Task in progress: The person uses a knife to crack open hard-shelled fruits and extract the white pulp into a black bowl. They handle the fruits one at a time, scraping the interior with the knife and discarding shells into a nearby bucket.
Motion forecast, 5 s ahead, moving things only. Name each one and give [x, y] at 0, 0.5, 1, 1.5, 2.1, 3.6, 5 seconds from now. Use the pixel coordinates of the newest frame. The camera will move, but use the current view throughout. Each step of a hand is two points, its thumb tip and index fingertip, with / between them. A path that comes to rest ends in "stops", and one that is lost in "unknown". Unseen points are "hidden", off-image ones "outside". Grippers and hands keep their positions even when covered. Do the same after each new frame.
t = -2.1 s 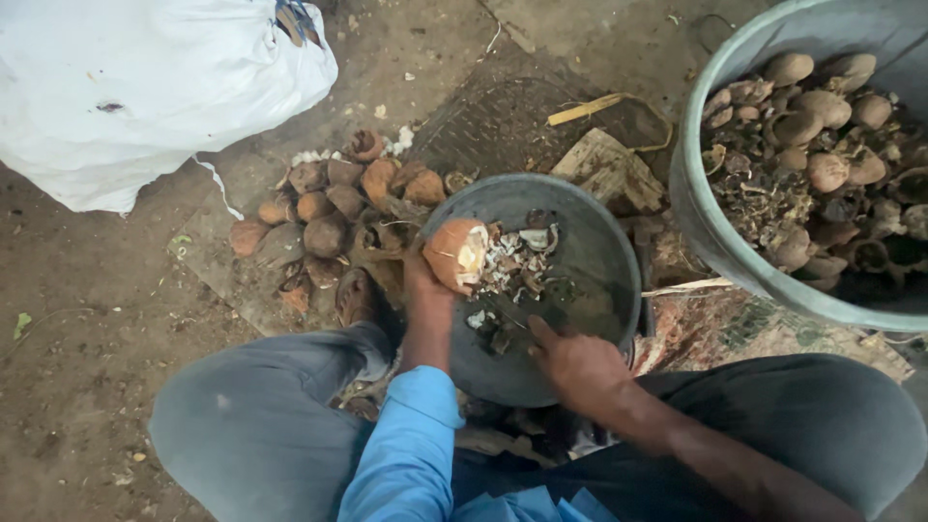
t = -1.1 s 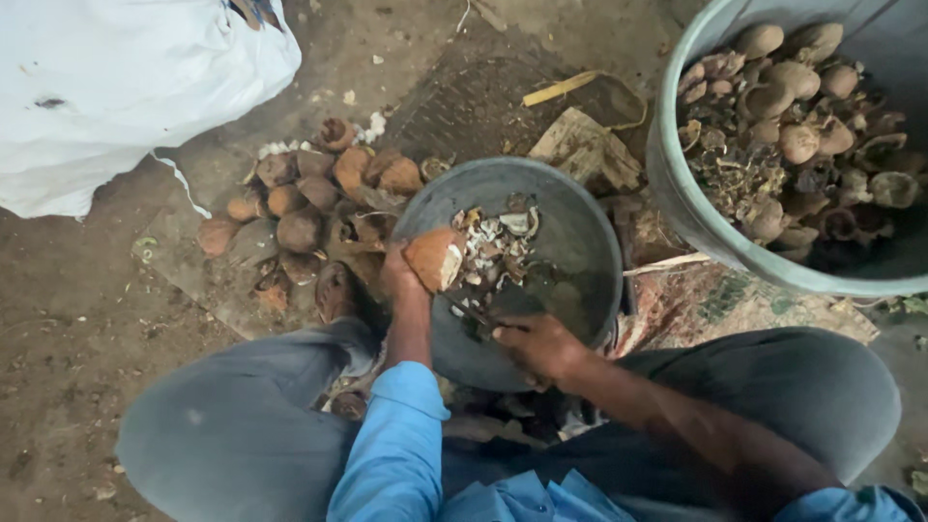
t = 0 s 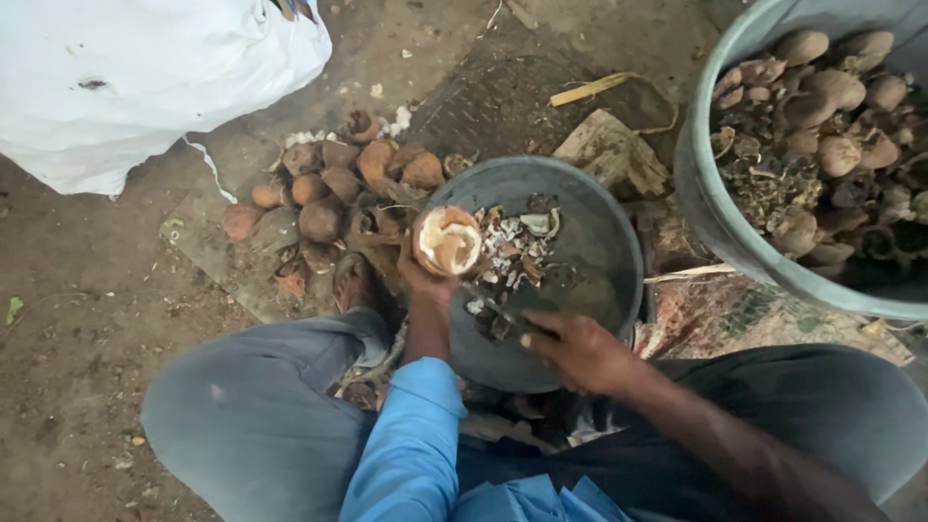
orange-brown coconut shell: [447, 241] [456, 250] [458, 247] [442, 246] [444, 248] [457, 242] [467, 242]
left hand: [404, 234]/[432, 214] [421, 229]/[435, 223] [426, 242]/[439, 232] [397, 234]/[428, 214] [404, 230]/[421, 221] [417, 223]/[441, 205] [438, 228]/[438, 218]
right hand: [525, 340]/[522, 318] [524, 344]/[524, 321] [504, 330]/[512, 305] [519, 338]/[518, 315] [515, 348]/[506, 319] [511, 329]/[515, 300] [513, 312]/[505, 301]

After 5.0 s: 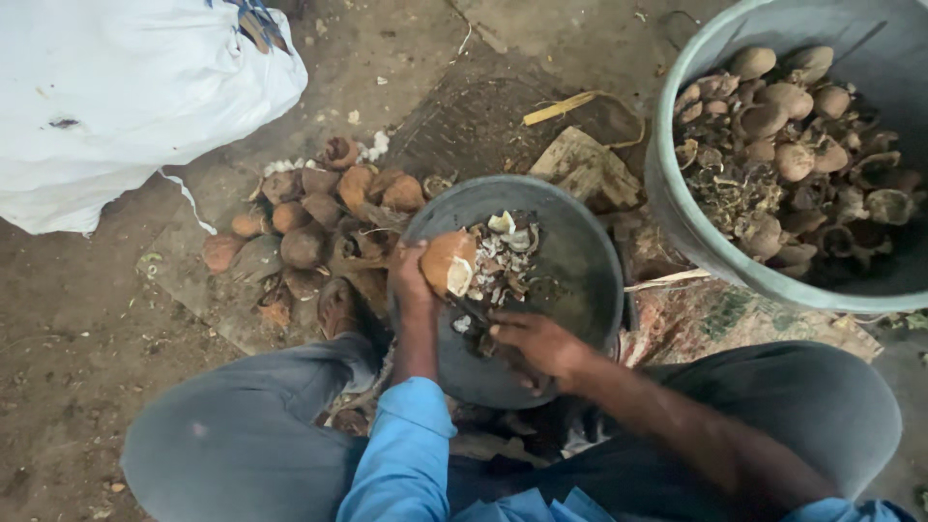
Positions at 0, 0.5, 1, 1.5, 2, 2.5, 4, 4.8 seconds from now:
knife: [473, 312] [481, 310] [476, 296] [498, 298] [507, 287] [473, 268] [510, 292] [552, 267]
orange-brown coconut shell: [450, 262] [451, 264] [445, 257] [448, 266] [454, 272] [486, 277] [432, 248] [388, 237]
left hand: [421, 250]/[420, 240] [413, 245]/[416, 244] [416, 262]/[423, 256] [403, 260]/[397, 267] [404, 262]/[400, 262] [463, 252]/[472, 238] [394, 239]/[417, 229] [336, 235]/[371, 199]
right hand: [498, 329]/[490, 318] [489, 333]/[488, 321] [490, 331]/[479, 333] [507, 320]/[511, 308] [511, 310]/[514, 291] [498, 322]/[502, 271] [510, 322]/[512, 295] [547, 280]/[556, 260]

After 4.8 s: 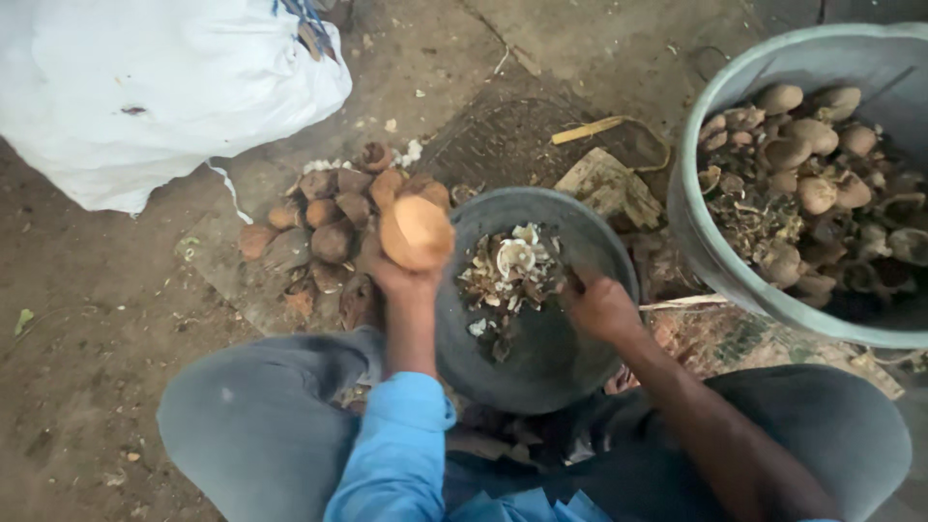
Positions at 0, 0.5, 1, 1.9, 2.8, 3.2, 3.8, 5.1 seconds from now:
knife: [568, 276] [529, 280] [520, 299] [512, 311] [514, 321] [539, 302] [522, 305] [520, 302]
orange-brown coconut shell: [416, 233] [57, 471] hidden hidden hidden hidden hidden hidden
coconut shell with dark pulp: [429, 193] [429, 193] [429, 193] [429, 193] [406, 166] [379, 213] [443, 244] [469, 253]
left hand: [368, 227]/[404, 197] [22, 448]/[55, 404] [97, 521]/outside [378, 174]/[373, 172] [413, 176]/[399, 148] [340, 215]/[373, 180] [404, 233]/[432, 214] [439, 232]/[459, 226]
right hand: [563, 287]/[573, 270] [543, 307]/[548, 280] [528, 321]/[531, 303] [532, 328]/[530, 322] [540, 375]/[529, 358] [539, 332]/[550, 307] [554, 346]/[551, 310] [547, 345]/[545, 308]

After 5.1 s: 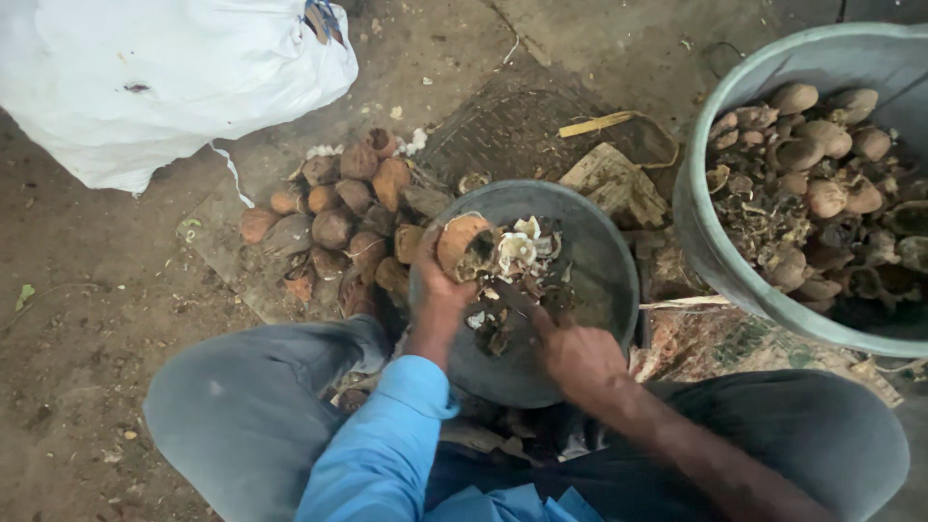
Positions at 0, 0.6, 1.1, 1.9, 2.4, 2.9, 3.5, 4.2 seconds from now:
coconut shell with dark pulp: [465, 248] [443, 228] [446, 236] [448, 236] [445, 247] stops
left hand: [436, 226]/[456, 220] [406, 215]/[435, 195] [413, 220]/[437, 208] [422, 216]/[439, 209] [439, 247]/[422, 225] [422, 223]/[437, 219] [421, 227]/[436, 221] [422, 233]/[441, 224]
right hand: [540, 343]/[539, 306] [527, 311]/[536, 280] [532, 328]/[529, 293] [523, 313]/[527, 290] [523, 339]/[526, 310] [524, 327]/[524, 304] [516, 324]/[513, 296] [516, 323]/[525, 307]

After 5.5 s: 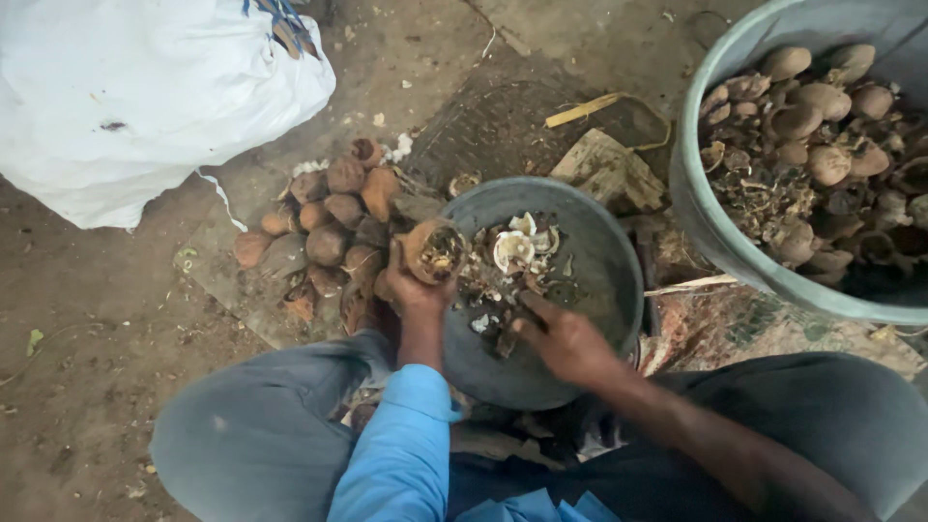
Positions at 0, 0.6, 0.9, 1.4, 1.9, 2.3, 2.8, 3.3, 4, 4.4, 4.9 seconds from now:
knife: [516, 306] [505, 314] [507, 314] [489, 296] [501, 306] [492, 316] [490, 309] [491, 325] [469, 337] [473, 337] [497, 322]
coconut shell with dark pulp: [434, 251] [440, 260] [452, 258] [448, 245] [441, 245] [447, 257] [439, 249] [434, 259] [422, 273] [425, 273] [450, 268]
left hand: [392, 244]/[421, 225] [404, 244]/[432, 229] [419, 241]/[434, 229] [421, 242]/[444, 225] [399, 236]/[425, 217] [413, 240]/[433, 229] [406, 239]/[414, 228] [396, 243]/[425, 227] [390, 250]/[415, 234] [390, 249]/[416, 238] [417, 250]/[427, 241]
right hand: [511, 320]/[520, 286] [533, 353]/[521, 310] [526, 350]/[534, 334] [507, 334]/[506, 301] [529, 346]/[524, 312] [522, 350]/[512, 318] [500, 332]/[498, 309] [499, 345]/[499, 314] [501, 358]/[496, 339] [504, 360]/[499, 340] [504, 352]/[502, 329]

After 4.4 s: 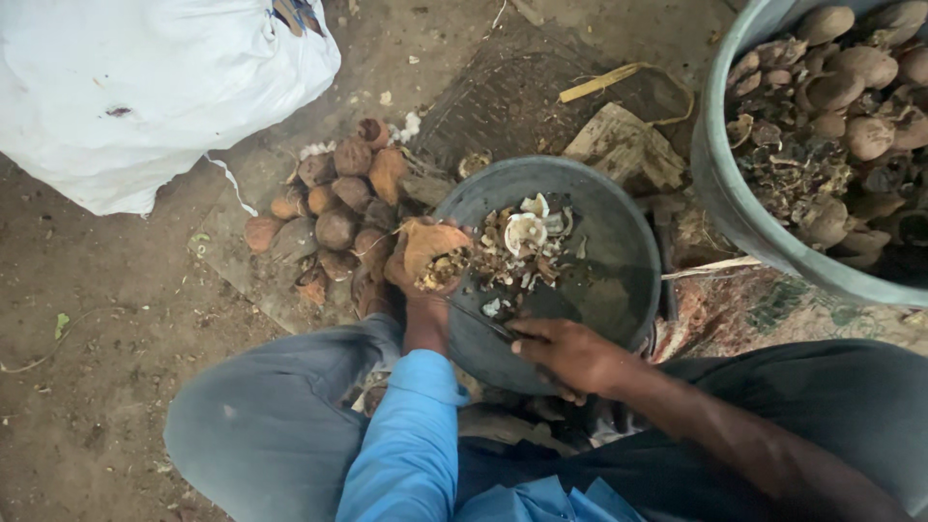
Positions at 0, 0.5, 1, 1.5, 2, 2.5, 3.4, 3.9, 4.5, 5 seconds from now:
knife: [486, 323] [511, 307] [505, 299] [501, 289] [506, 295] [521, 314] [517, 309] [541, 275] [515, 299] [504, 299]
coconut shell with dark pulp: [436, 257] [461, 251] [457, 244] [462, 240] [457, 243] [440, 246] [457, 251] [456, 240] [442, 253] [446, 257]
left hand: [400, 232]/[427, 221] [428, 233]/[437, 223] [431, 227]/[441, 224] [429, 225]/[446, 216] [420, 224]/[452, 214] [400, 232]/[429, 213] [438, 230]/[442, 224] [424, 224]/[448, 207] [408, 234]/[429, 222] [409, 234]/[436, 223]
right hand: [518, 348]/[512, 326] [518, 338]/[515, 314] [519, 325]/[515, 297] [513, 320]/[511, 294] [525, 318]/[519, 295] [530, 333]/[526, 308] [519, 326]/[524, 310] [549, 312]/[546, 284] [546, 334]/[542, 300] [542, 339]/[536, 311]

